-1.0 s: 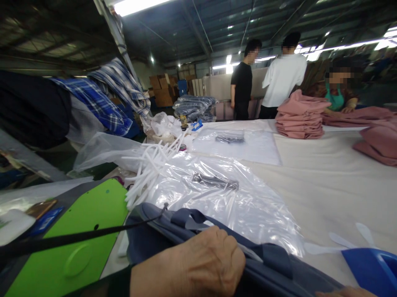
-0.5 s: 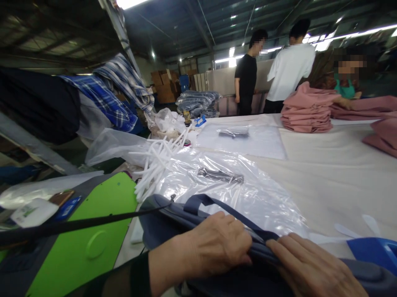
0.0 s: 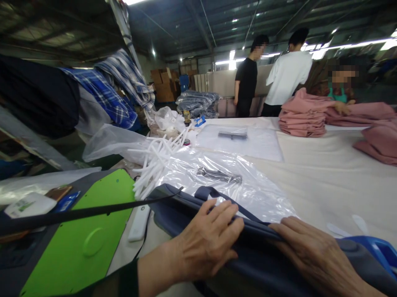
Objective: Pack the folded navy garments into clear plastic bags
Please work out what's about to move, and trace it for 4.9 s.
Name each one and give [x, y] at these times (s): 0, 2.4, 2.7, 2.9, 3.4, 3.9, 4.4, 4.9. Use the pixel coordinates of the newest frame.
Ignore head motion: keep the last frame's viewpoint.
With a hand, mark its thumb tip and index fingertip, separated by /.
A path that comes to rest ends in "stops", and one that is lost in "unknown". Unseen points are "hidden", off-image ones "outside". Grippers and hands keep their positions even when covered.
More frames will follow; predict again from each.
navy fabric bag with white tags: [251, 247] [242, 257] [247, 257] [231, 245] [228, 237] [227, 238] [217, 244] [206, 250]
black cable with yellow tag: [121, 206] [121, 206] [121, 206] [121, 206] [121, 206] [121, 206] [163, 210] [119, 231]
left hand: [239, 252]/[241, 228] [187, 247]/[195, 257] [198, 259]/[200, 243] [210, 228]/[207, 217] [208, 237]/[211, 234] [211, 238]/[209, 228] [173, 212]/[173, 211] [100, 223]/[101, 229]

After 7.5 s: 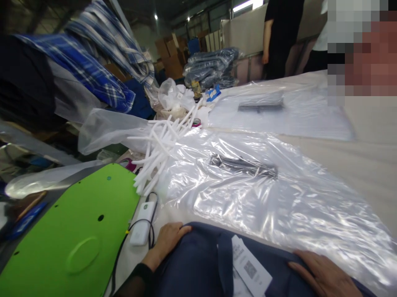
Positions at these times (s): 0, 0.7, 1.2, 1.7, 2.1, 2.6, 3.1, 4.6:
navy fabric bag with white tags: [239, 268] [280, 288] [280, 285] [253, 266] [244, 261] [253, 270] stops
left hand: [188, 226]/[183, 235] [260, 249]/[255, 242] [262, 250]/[255, 240] [262, 250]/[256, 244] [265, 253]/[258, 247] [249, 232]/[249, 217] [246, 219]/[248, 230] [244, 219]/[244, 228]
right hand: [296, 270]/[290, 256] [273, 261]/[288, 257] outside [321, 245]/[320, 244] [278, 213]/[281, 222] [285, 212]/[285, 219] [287, 241]/[290, 222] [291, 240]/[287, 219]

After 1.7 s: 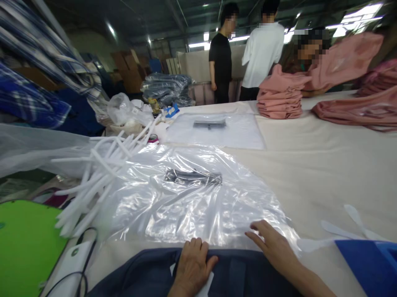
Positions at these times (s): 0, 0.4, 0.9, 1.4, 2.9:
navy fabric bag with white tags: [208, 276] [199, 275] [207, 281] stops
clear plastic bag: [198, 200] [198, 202] [197, 204] [200, 202] [210, 204]
left hand: [212, 255]/[207, 251] [214, 257]/[208, 254] [198, 241]/[199, 226] [196, 230]/[199, 239] [196, 230]/[197, 238]
right hand: [249, 234]/[250, 233] [225, 215]/[227, 223] [225, 213]/[229, 219] [226, 239]/[229, 221] [229, 237]/[224, 219]

